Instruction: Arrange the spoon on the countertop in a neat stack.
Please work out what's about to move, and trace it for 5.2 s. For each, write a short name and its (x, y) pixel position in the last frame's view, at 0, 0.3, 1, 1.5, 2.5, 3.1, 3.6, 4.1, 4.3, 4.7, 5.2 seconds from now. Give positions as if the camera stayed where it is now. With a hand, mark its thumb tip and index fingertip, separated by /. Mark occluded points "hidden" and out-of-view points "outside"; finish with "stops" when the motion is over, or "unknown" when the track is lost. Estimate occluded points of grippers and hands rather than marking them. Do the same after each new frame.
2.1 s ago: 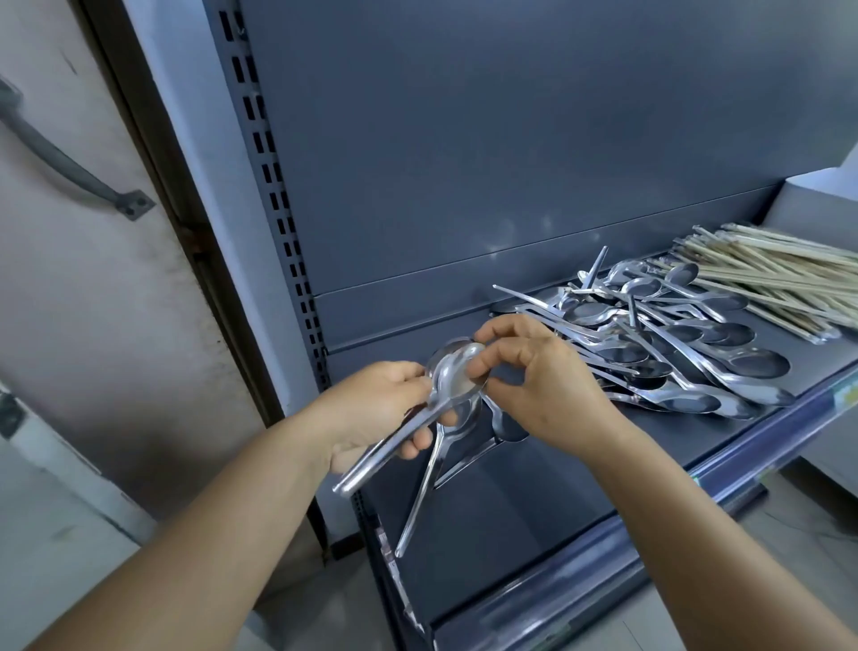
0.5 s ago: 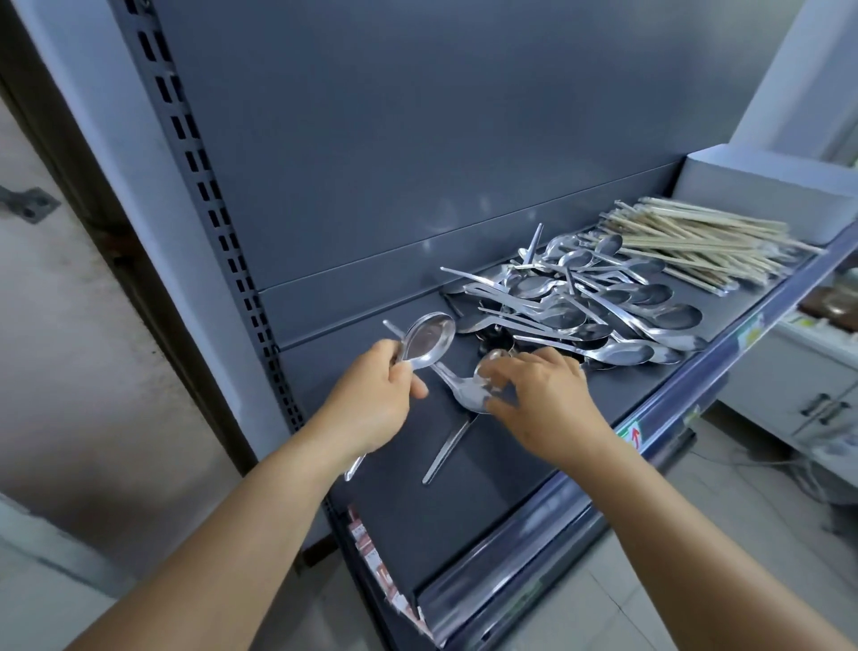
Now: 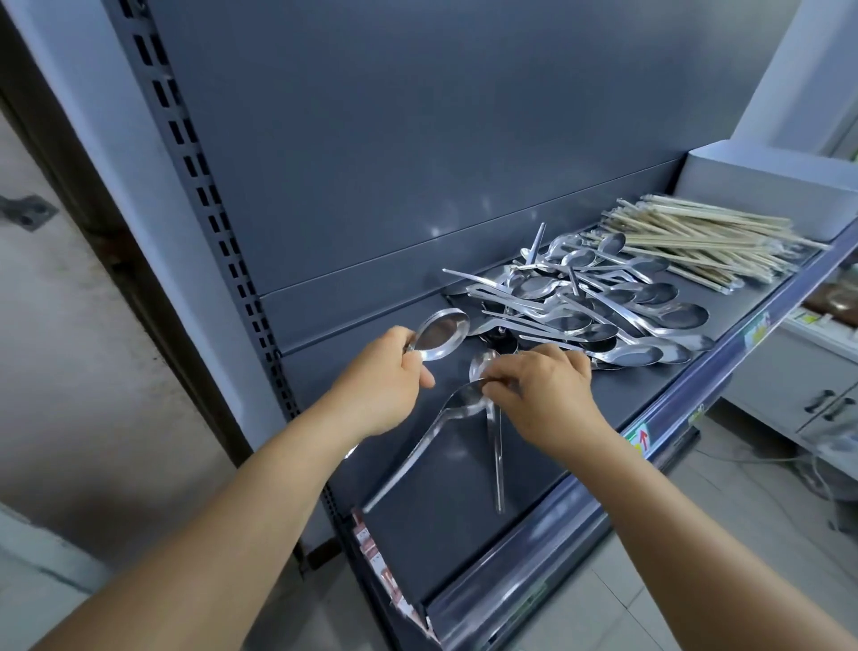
stack of steel spoons: (409, 369) (429, 407) (418, 384) (469, 380) (456, 384) (504, 356) (568, 382) (584, 390) (567, 378) (559, 366) (577, 386)
steel spoon: (429, 435) (436, 410) hidden hidden hidden hidden hidden hidden hidden hidden hidden
steel spoon: (495, 423) (495, 423) (482, 402) (478, 371) hidden hidden hidden hidden hidden hidden hidden
steel spoon: hidden hidden hidden hidden hidden (561, 404) (598, 399) (588, 394) hidden hidden hidden
steel spoon: hidden hidden hidden hidden hidden hidden hidden (629, 371) (629, 371) (623, 373) (603, 372)
left hand: (410, 346)/(429, 346) (439, 376)/(451, 386) (419, 362)/(433, 370) (477, 360)/(492, 367) (456, 371)/(465, 386) (504, 339)/(518, 353) (568, 360)/(591, 359) (598, 358)/(601, 377) (562, 358)/(580, 371) (553, 341)/(576, 351) (578, 352)/(596, 363)
right hand: (489, 372)/(479, 378) (478, 352)/(484, 357) (486, 335)/(488, 342) (503, 317)/(525, 322) (597, 364)/(601, 332) (612, 396)/(613, 389) (621, 342)/(632, 342) (618, 333)/(637, 333) (632, 345)/(632, 328) (642, 351)/(634, 354) (589, 350)/(623, 334)

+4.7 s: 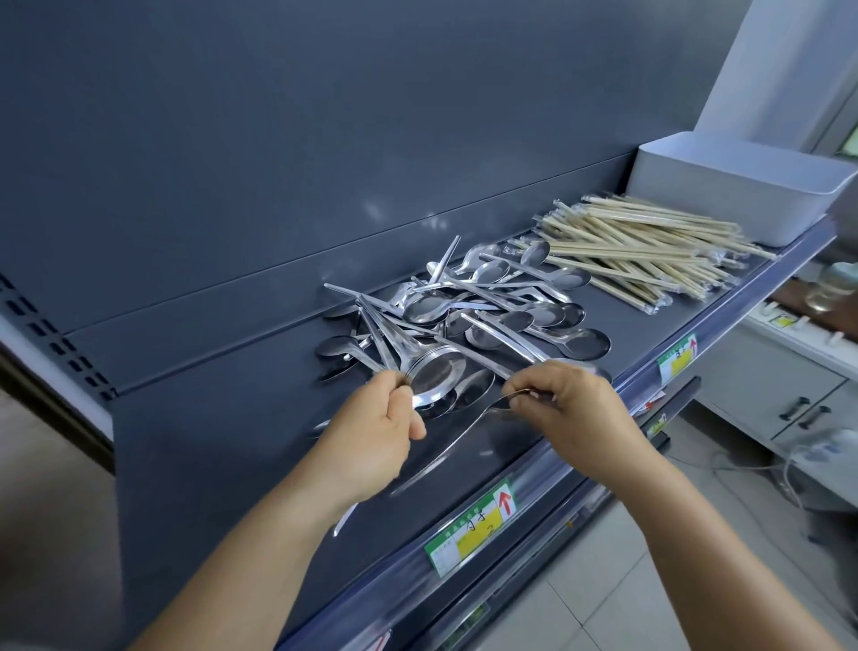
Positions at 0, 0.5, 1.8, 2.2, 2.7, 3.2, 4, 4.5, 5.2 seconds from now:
stack of steel spoons: (402, 419) (418, 444) (405, 447) (416, 423) (456, 402) (455, 392) (503, 397) (495, 376) (513, 373)
steel spoon: (466, 432) (428, 437) hidden hidden hidden hidden hidden hidden hidden
steel spoon: hidden hidden (532, 387) (532, 387) (541, 386) (514, 407) (589, 388) hidden hidden
steel spoon: hidden (547, 363) (547, 363) (547, 363) (547, 363) (547, 363) (545, 363) (543, 363) (506, 398)
left hand: (400, 388)/(423, 400) (424, 403)/(446, 415) (413, 404)/(427, 420) (422, 391)/(424, 409) (458, 378)/(466, 396) (456, 366)/(464, 389) (523, 361)/(526, 381) (501, 350)/(496, 368) (526, 341)/(533, 362)
right hand: (514, 395)/(503, 400) (446, 396)/(483, 379) (447, 371)/(446, 372) (529, 386)/(552, 358) (537, 403)/(553, 397) (539, 408)/(545, 415) (565, 343)/(574, 349) (577, 363)/(590, 351) (559, 334)/(580, 338)

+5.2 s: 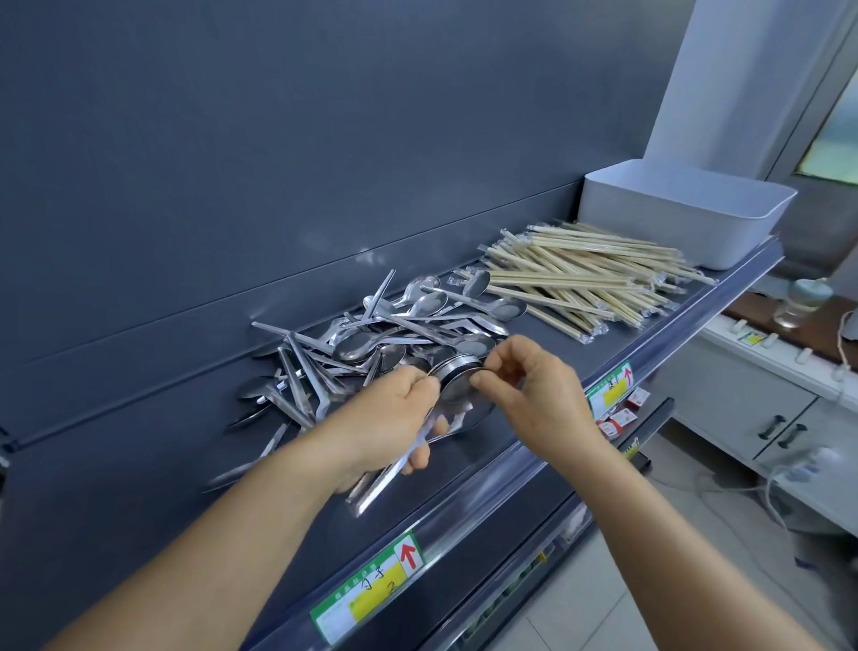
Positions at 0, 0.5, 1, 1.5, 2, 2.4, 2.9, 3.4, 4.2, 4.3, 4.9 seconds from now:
stack of steel spoons: (418, 416) (375, 426) (401, 417) (406, 417) (417, 368) (373, 378) (208, 422) (139, 433) (152, 434) (152, 432) (147, 440)
steel spoon: hidden (444, 438) (424, 423) hidden hidden hidden hidden hidden hidden hidden hidden
steel spoon: hidden hidden hidden (487, 372) (495, 323) (398, 381) (229, 425) hidden hidden hidden hidden
left hand: (431, 382)/(439, 403) (375, 391)/(386, 410) (407, 388)/(421, 395) (413, 390)/(413, 402) (423, 340)/(430, 355) (379, 349)/(396, 354) (221, 389)/(242, 394) (150, 414)/(166, 418) (159, 420)/(131, 388) (162, 422)/(131, 388) (205, 405)/(194, 366)
right hand: (470, 373)/(488, 376) (466, 404)/(467, 361) (469, 367)/(478, 372) (499, 372)/(519, 343) (544, 309)/(542, 313) (438, 339)/(446, 345) (266, 357)/(279, 361) (164, 382)/(179, 371) (181, 401)/(187, 348) (187, 400)/(193, 349) (252, 392)/(256, 354)

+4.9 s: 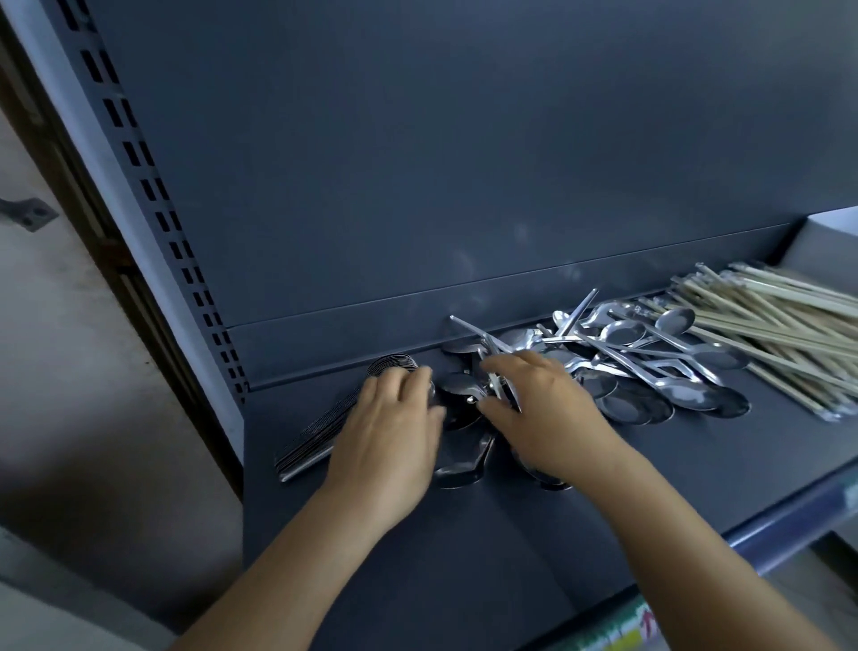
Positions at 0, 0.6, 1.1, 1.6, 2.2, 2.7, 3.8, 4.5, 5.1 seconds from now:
bunch of steel spoons: hidden hidden (545, 387) (480, 430) (516, 434) (529, 440) (616, 422) (613, 382) (547, 439)
steel spoon: hidden hidden hidden (566, 427) (573, 459) hidden hidden hidden hidden
steel spoon: hidden hidden hidden (806, 453) (806, 453) (806, 453) (806, 453) (797, 403) (606, 431)
left hand: (442, 396)/(426, 353) (606, 463)/(570, 430) (554, 382)/(557, 417) (477, 387)/(489, 390) (525, 389)/(543, 411) (540, 399)/(552, 419) (626, 399)/(638, 424) (610, 352)/(643, 373) (555, 413)/(576, 429)
right hand: (478, 392)/(478, 353) (610, 425)/(591, 418) (624, 391)/(654, 407) (564, 429)/(574, 392) (610, 386)/(614, 391) (598, 458)/(623, 418) (712, 430)/(731, 401) (774, 372)/(763, 372) (594, 410)/(633, 390)

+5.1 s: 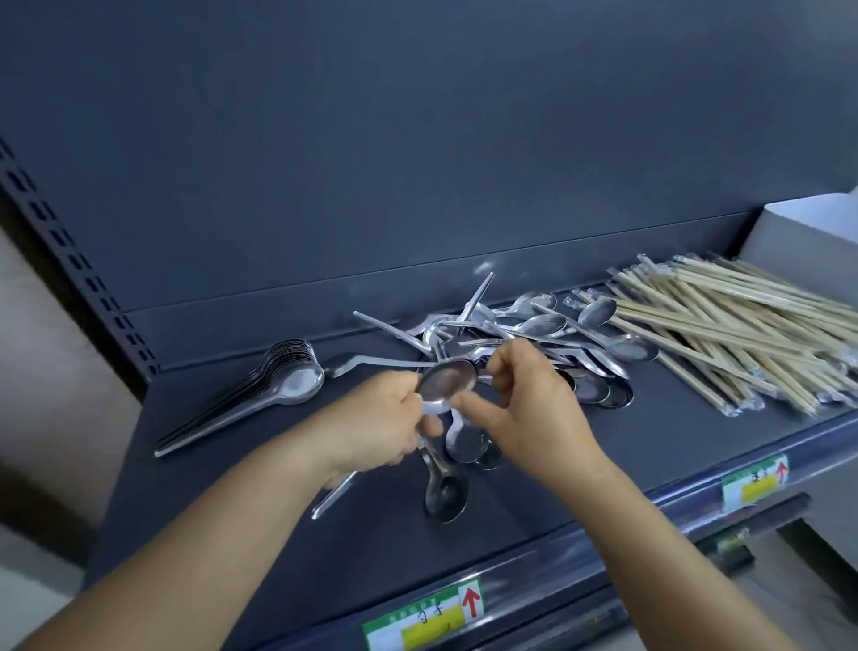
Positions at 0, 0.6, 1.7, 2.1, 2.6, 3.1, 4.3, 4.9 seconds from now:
bunch of steel spoons: (402, 423) (401, 400) (367, 445) (352, 424) (365, 438) (326, 445) (408, 380) (423, 397)
steel spoon: (437, 472) (437, 472) (437, 472) (439, 472) (375, 458) hidden hidden hidden
steel spoon: hidden hidden hidden hidden hidden hidden (433, 364) (428, 394)
left hand: (413, 398)/(433, 415) (405, 377)/(432, 395) (366, 420)/(370, 431) (384, 403)/(355, 426) (401, 404)/(400, 436) (340, 415)/(339, 423) (412, 353)/(431, 346) (422, 377)/(441, 375)
right hand: (451, 396)/(488, 377) (542, 406)/(540, 404) (409, 423)/(445, 389) (477, 455)/(462, 435) (442, 397)/(456, 385) (401, 366)/(398, 355) (434, 377)/(439, 384) (510, 375)/(503, 328)

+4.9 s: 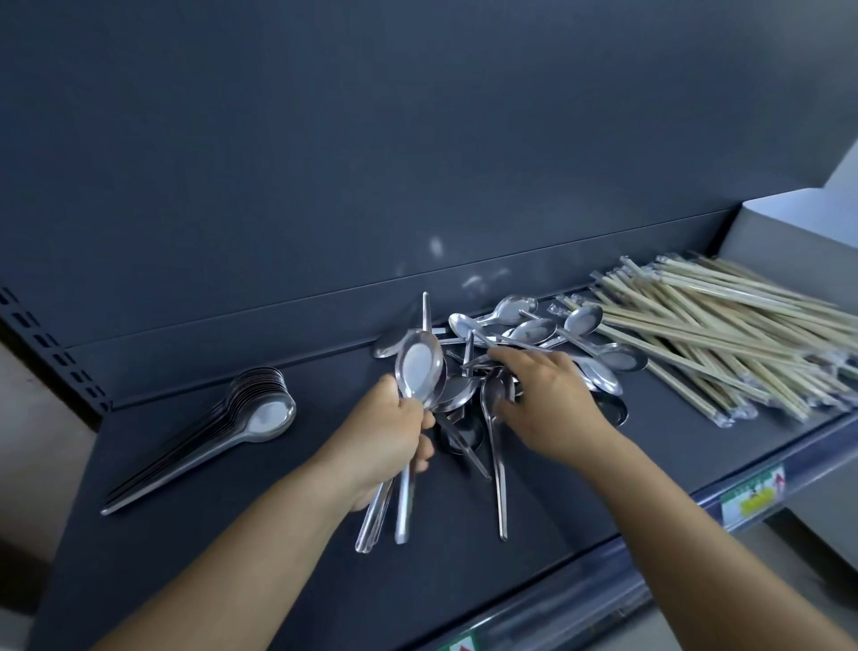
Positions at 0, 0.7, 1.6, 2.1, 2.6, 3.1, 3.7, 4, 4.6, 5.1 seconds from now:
bunch of steel spoons: (405, 427) (417, 430) (349, 447) (360, 438) (412, 411) (503, 422) (467, 403) (464, 399) (441, 370) (424, 346)
steel spoon: (496, 440) (458, 422) hidden hidden hidden hidden hidden hidden hidden hidden
steel spoon: hidden hidden (464, 353) (454, 416) (467, 374) (511, 429) hidden hidden hidden hidden
steel spoon: hidden hidden hidden hidden hidden hidden hidden (530, 398) (582, 320) (528, 342)
left hand: (403, 405)/(424, 400) (415, 406)/(447, 399) (348, 424)/(359, 430) (361, 414)/(379, 419) (419, 375)/(444, 377) (500, 372)/(527, 394) (468, 377)/(472, 394) (474, 384)/(499, 384) (458, 335)/(472, 345) (433, 326)/(451, 336)
right hand: (497, 395)/(487, 344) (501, 358)/(503, 372) (442, 401)/(427, 395) (457, 381)/(440, 379) (479, 331)/(476, 327) (505, 371)/(521, 373) (555, 394)/(554, 379) (582, 376)/(574, 375) (657, 324)/(643, 304) (597, 321)/(585, 301)

